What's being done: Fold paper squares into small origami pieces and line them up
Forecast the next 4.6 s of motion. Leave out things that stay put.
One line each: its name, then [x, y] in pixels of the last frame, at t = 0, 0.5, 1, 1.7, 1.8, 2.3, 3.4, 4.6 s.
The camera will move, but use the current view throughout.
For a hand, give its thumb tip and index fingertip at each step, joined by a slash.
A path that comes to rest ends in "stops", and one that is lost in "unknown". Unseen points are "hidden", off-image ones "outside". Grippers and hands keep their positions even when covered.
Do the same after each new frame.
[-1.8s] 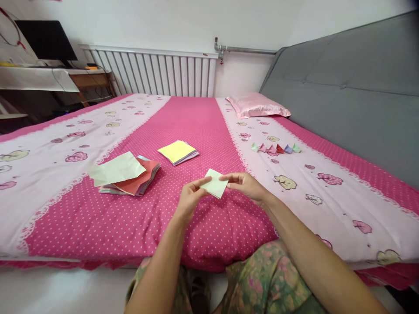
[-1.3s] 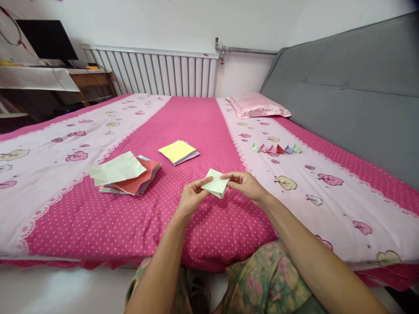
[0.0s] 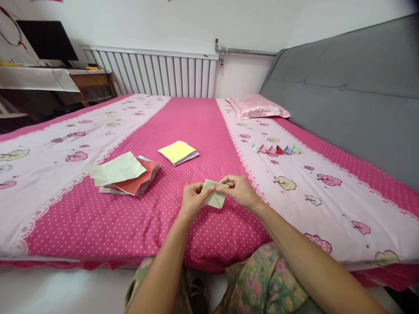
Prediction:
pale green folded origami paper: [214, 194] [213, 194] [215, 196] [215, 196] [214, 193] [211, 198] [212, 181] [216, 184]
right hand: [217, 189]/[219, 187] [219, 182]/[215, 182] [218, 187]/[215, 178] [221, 184]/[221, 183] [220, 182]/[222, 183] [216, 192]/[215, 187] [223, 179]/[224, 179] [223, 183]/[222, 179]

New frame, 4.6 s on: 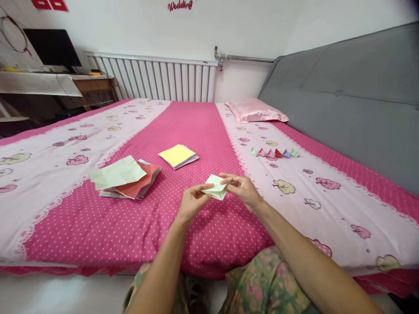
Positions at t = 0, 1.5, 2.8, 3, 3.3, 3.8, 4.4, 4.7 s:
pale green folded origami paper: [215, 188] [215, 191] [226, 199] [224, 199] [222, 199] [223, 201] [228, 202] [229, 206]
left hand: [214, 195]/[214, 186] [209, 186]/[212, 182] [219, 197]/[218, 195] [218, 195]/[216, 194] [216, 193]/[214, 182] [216, 191]/[217, 184] [220, 203]/[222, 185] [223, 204]/[229, 199]
right hand: [223, 186]/[221, 183] [221, 183]/[218, 181] [222, 182]/[226, 188] [222, 183]/[224, 188] [220, 183]/[223, 188] [218, 190]/[221, 192] [219, 190]/[219, 194] [217, 198]/[218, 202]

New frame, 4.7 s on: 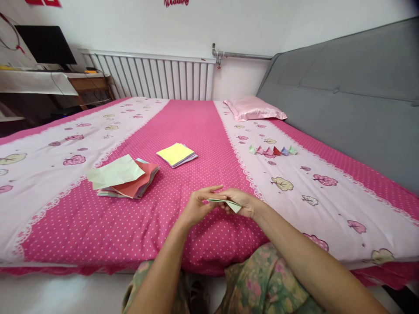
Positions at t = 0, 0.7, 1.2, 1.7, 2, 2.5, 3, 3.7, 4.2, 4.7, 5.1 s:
pale green folded origami paper: [227, 203] [213, 189] [210, 186] [208, 185] [207, 180] [207, 183] [217, 193] [219, 193] [220, 194] [218, 194] [208, 188]
left hand: [221, 201]/[227, 197] [212, 192]/[216, 188] [210, 187]/[214, 190] [215, 192]/[215, 190] [211, 187]/[208, 189] [205, 185]/[207, 186] [214, 191]/[215, 194] [215, 191]/[218, 190] [216, 191]/[220, 185] [222, 196]/[225, 193] [207, 191]/[209, 185]
right hand: [215, 196]/[216, 200] [220, 186]/[218, 184] [215, 186]/[217, 184] [216, 186]/[221, 190] [219, 181]/[219, 189] [215, 187]/[211, 181] [218, 183]/[213, 181] [215, 191]/[210, 183] [218, 187]/[211, 185] [219, 189]/[210, 185] [214, 196]/[202, 185]

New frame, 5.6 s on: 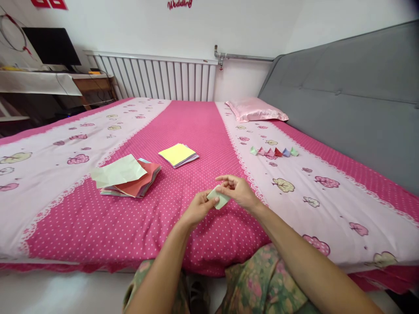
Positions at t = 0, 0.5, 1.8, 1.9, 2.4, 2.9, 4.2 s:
pale green folded origami paper: [219, 197] [220, 196] [223, 193] [222, 194] [219, 199] [214, 188] [215, 188]
left hand: [222, 198]/[224, 200] [227, 200]/[228, 205] [227, 204]/[228, 210] [228, 204]/[228, 210] [220, 195]/[219, 205] [210, 187]/[216, 192] [212, 187]/[214, 186]
right hand: [217, 189]/[217, 183] [218, 187]/[221, 190] [218, 185]/[220, 191] [219, 183]/[222, 192] [217, 188]/[215, 193] [219, 186]/[222, 180] [219, 186]/[215, 186]

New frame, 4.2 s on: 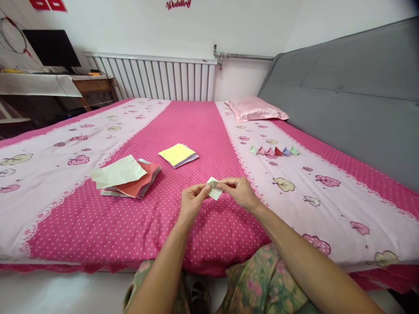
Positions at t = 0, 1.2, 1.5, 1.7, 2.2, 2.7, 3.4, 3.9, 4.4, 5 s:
pale green folded origami paper: [214, 188] [211, 195] [219, 197] [220, 200] [213, 184] [213, 186] [213, 183] [212, 184] [211, 191] [211, 197]
left hand: [212, 187]/[213, 186] [208, 187]/[208, 189] [212, 192]/[211, 195] [217, 197]/[216, 198] [210, 188]/[208, 187] [212, 188]/[209, 186] [212, 189]/[211, 188] [210, 187]/[209, 180] [212, 189]/[213, 189] [213, 189]/[213, 195]
right hand: [218, 186]/[214, 186] [214, 191]/[213, 184] [219, 185]/[220, 177] [218, 191]/[216, 181] [214, 192]/[214, 184] [216, 189]/[215, 187] [216, 189]/[212, 184] [215, 186]/[214, 183] [213, 192]/[211, 191] [212, 196]/[215, 194]

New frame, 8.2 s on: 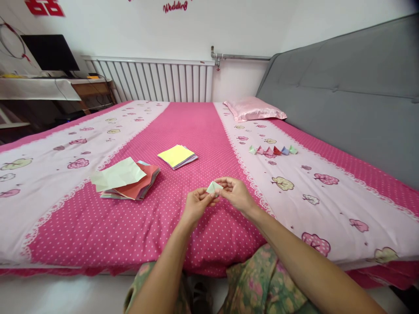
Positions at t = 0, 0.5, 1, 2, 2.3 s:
left hand: [219, 194]/[217, 192] [220, 199]/[218, 202] [217, 196]/[215, 200] [212, 199]/[216, 201] [212, 200]/[216, 201]
right hand: [216, 190]/[214, 183] [216, 186]/[216, 193] [216, 187]/[213, 188] [217, 190]/[216, 193] [218, 191]/[216, 193]

